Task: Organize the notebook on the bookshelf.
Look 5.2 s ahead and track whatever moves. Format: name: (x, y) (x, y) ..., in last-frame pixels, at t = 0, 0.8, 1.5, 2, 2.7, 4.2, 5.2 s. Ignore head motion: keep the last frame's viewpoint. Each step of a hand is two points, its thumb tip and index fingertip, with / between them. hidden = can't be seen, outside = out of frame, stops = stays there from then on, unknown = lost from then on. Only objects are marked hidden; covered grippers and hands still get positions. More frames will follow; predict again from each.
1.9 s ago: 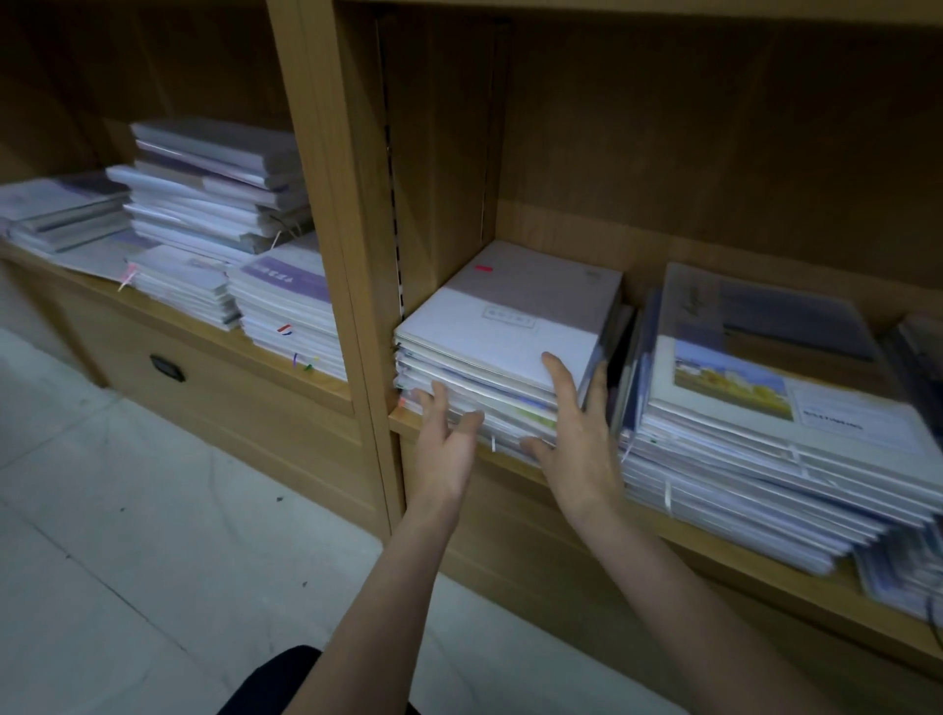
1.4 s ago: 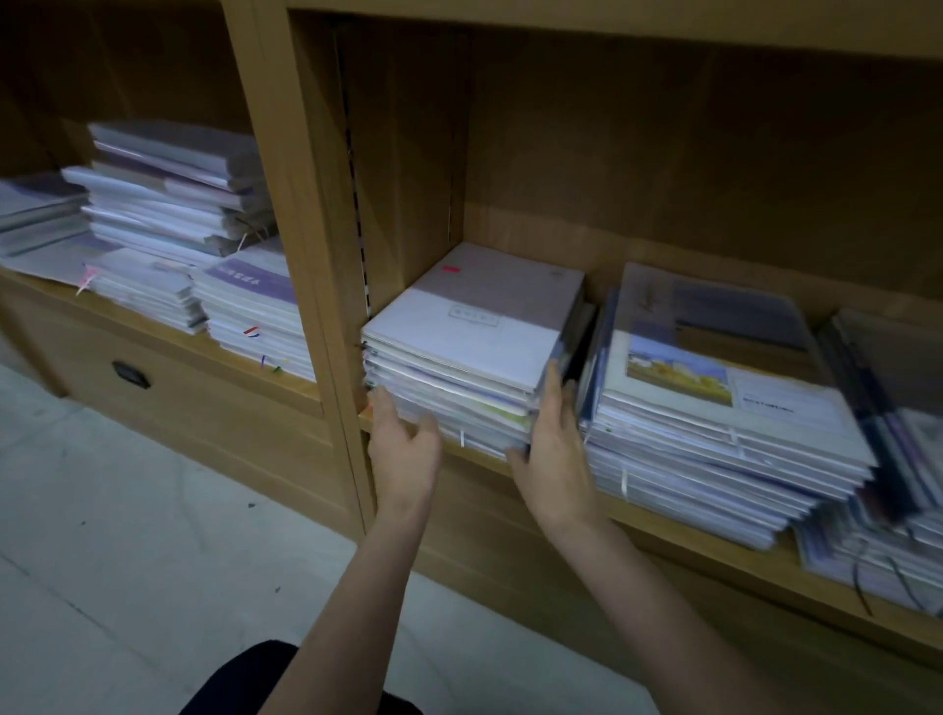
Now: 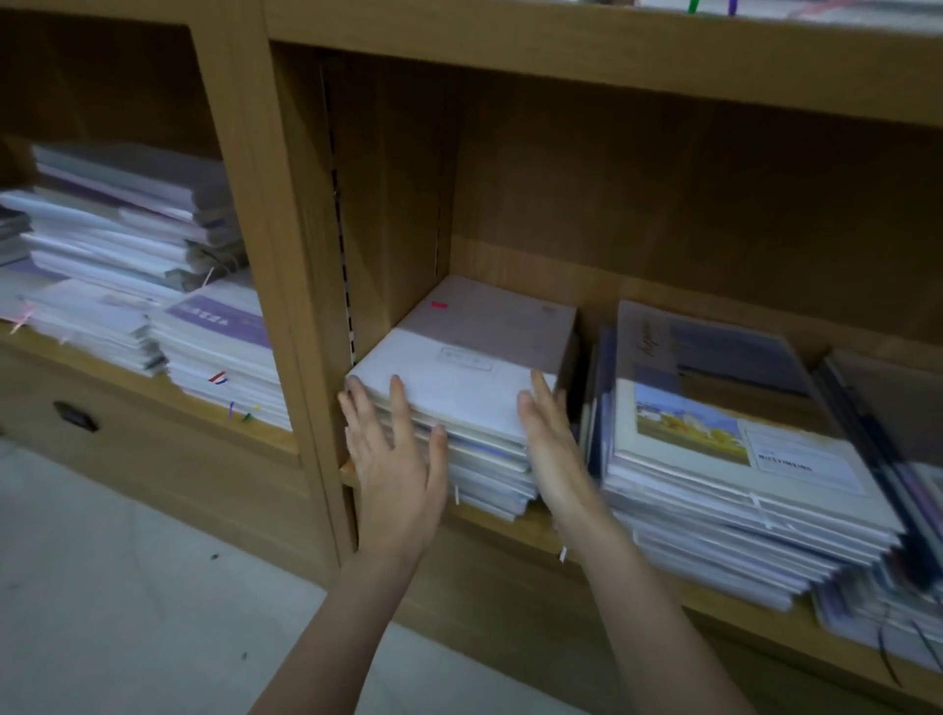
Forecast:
left hand: (443, 414)/(394, 369) (425, 484)/(390, 439) (459, 514)/(465, 466) (488, 528)/(466, 480) outside outside outside
right hand: (516, 389)/(537, 361) (499, 546)/(537, 474) (513, 559)/(532, 476) (575, 609)/(553, 516) outside outside outside

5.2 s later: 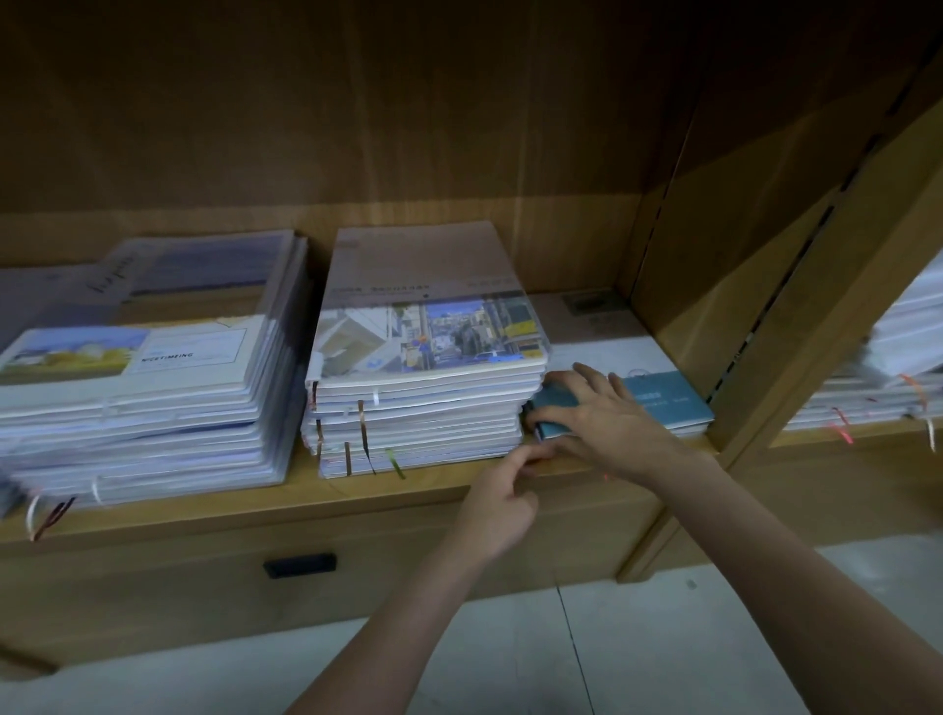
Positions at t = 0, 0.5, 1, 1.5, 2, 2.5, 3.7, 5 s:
stack of landscape-cover notebooks: (155, 358) (155, 358) (155, 358) (155, 358) (155, 358) (155, 358) (149, 357) (99, 360)
stack of photo-collage notebooks: (424, 343) (424, 343) (424, 343) (435, 340) (426, 341) (457, 333) stops
left hand: (527, 492)/(559, 444) (483, 475)/(515, 455) (343, 431)/(300, 363) (338, 449)/(312, 376) (328, 401)/(274, 318) (192, 423)/(214, 385) (22, 484)/(58, 383) outside
right hand: (537, 438)/(520, 413) (556, 438)/(567, 351) (477, 324)/(531, 299) (481, 327)/(509, 313) (426, 373)/(462, 293) (397, 360)/(419, 275) (189, 443)/(224, 313) (149, 450)/(249, 327)

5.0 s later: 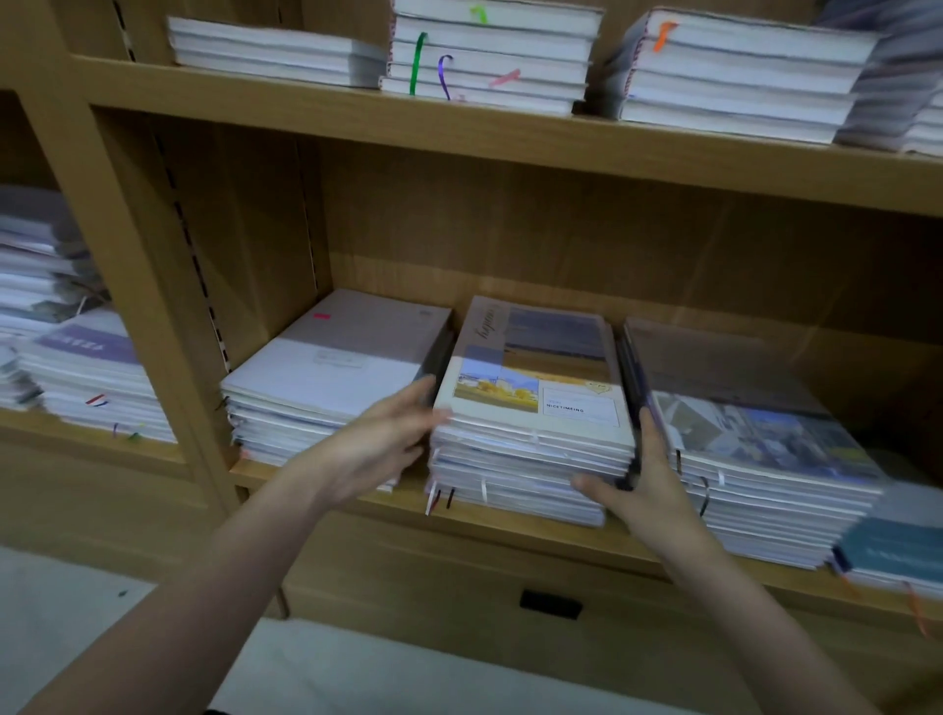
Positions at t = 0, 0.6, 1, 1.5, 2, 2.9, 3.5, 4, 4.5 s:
stack of white-cover notebooks: (336, 374) (336, 374) (336, 374) (336, 374) (336, 374) (347, 377) stops
left hand: (459, 417)/(447, 375) (447, 371)/(477, 390) (444, 491)/(436, 435) (445, 480)/(440, 438) (261, 487)/(241, 427) (248, 439)/(234, 395) (249, 459)/(247, 400) (262, 465)/(243, 406) (260, 487)/(257, 441)
right hand: (567, 477)/(637, 398) (571, 486)/(639, 399) (586, 540)/(615, 475) (580, 547)/(601, 496) (367, 478)/(399, 415) (375, 441)/(403, 408) (374, 463)/(411, 416) (395, 476)/(413, 404) (385, 473)/(412, 438)

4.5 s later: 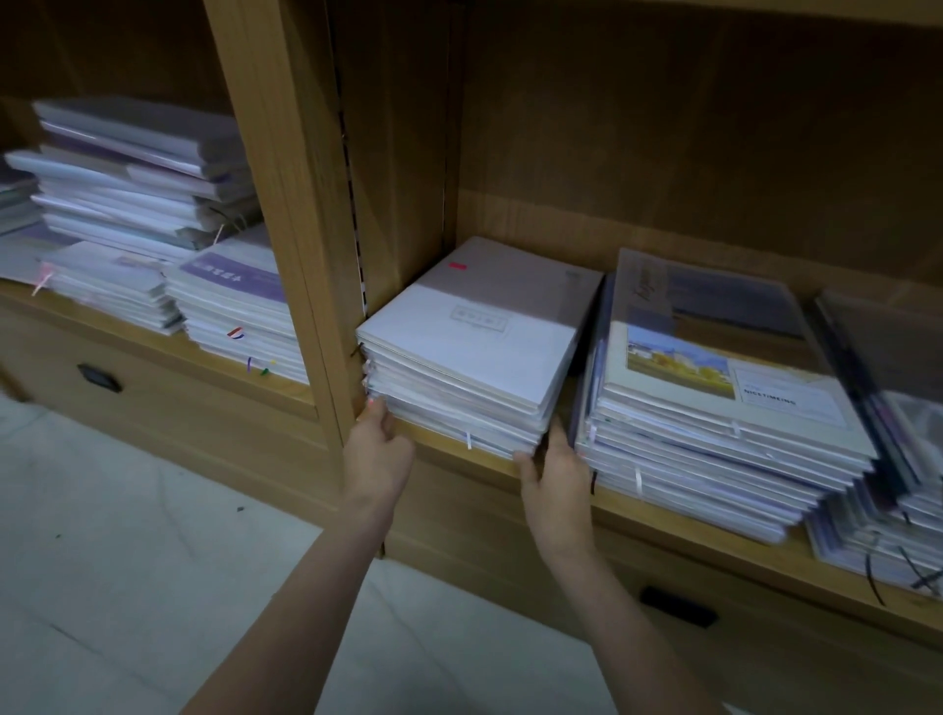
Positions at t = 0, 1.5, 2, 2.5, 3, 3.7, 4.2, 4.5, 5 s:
left hand: (392, 440)/(385, 391) (374, 398)/(369, 363) (367, 390)/(362, 371) (374, 379)/(367, 337) (377, 373)/(372, 352) (381, 362)/(369, 329) (380, 375)/(365, 332) (378, 383)/(382, 329) (379, 404)/(375, 349)
right hand: (520, 443)/(548, 407) (525, 430)/(549, 398) (520, 436)/(542, 408) (521, 411)/(545, 345) (518, 410)/(552, 346) (521, 398)/(568, 348) (527, 408)/(566, 352) (521, 421)/(562, 342) (511, 446)/(565, 360)

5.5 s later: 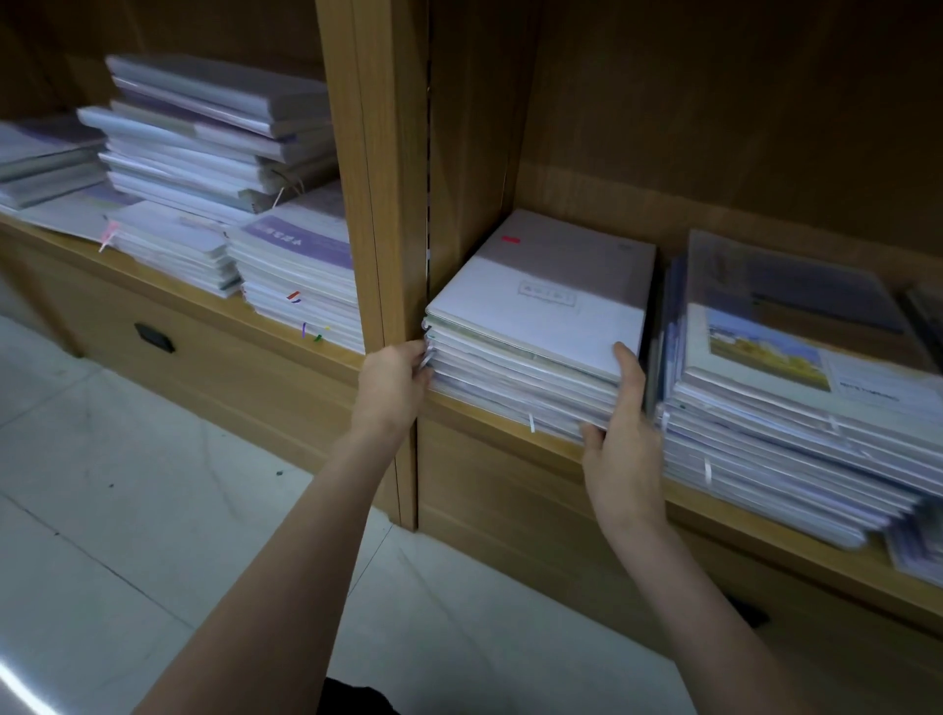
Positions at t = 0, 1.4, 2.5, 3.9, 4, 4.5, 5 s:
left hand: (423, 365)/(425, 361) (443, 331)/(436, 288) (457, 379)/(485, 310) (484, 423)/(430, 352) (502, 426)/(443, 360) (511, 421)/(452, 356) (504, 403)/(450, 353)
right hand: (585, 423)/(624, 340) (603, 376)/(637, 345) (592, 412)/(554, 340) (567, 479)/(628, 417) (569, 461)/(626, 400) (576, 447)/(627, 387) (564, 449)/(604, 394)

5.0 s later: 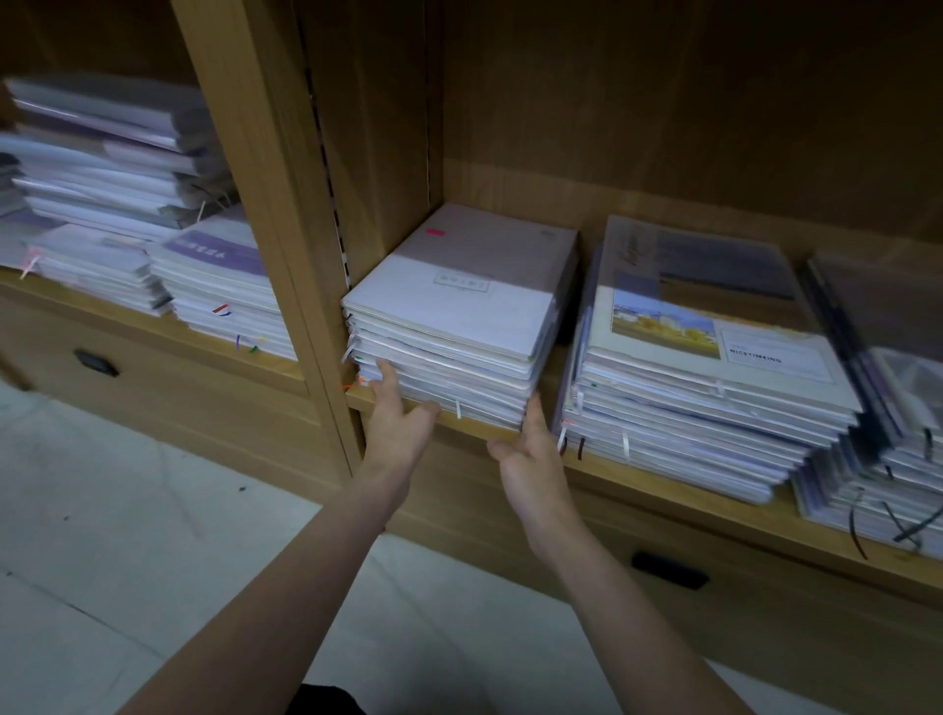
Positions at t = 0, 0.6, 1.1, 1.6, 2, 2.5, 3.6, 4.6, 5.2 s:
left hand: (434, 397)/(380, 352) (425, 380)/(360, 321) (463, 413)/(402, 363) (442, 411)/(409, 360) (433, 390)/(393, 327) (437, 392)/(384, 327) (574, 385)/(569, 317) (733, 429)/(789, 336) (845, 455)/(901, 412)
right hand: (490, 435)/(528, 379) (508, 407)/(545, 340) (501, 452)/(527, 389) (510, 439)/(523, 382) (504, 379)/(544, 311) (516, 404)/(542, 339) (860, 443)/(867, 387) outside outside

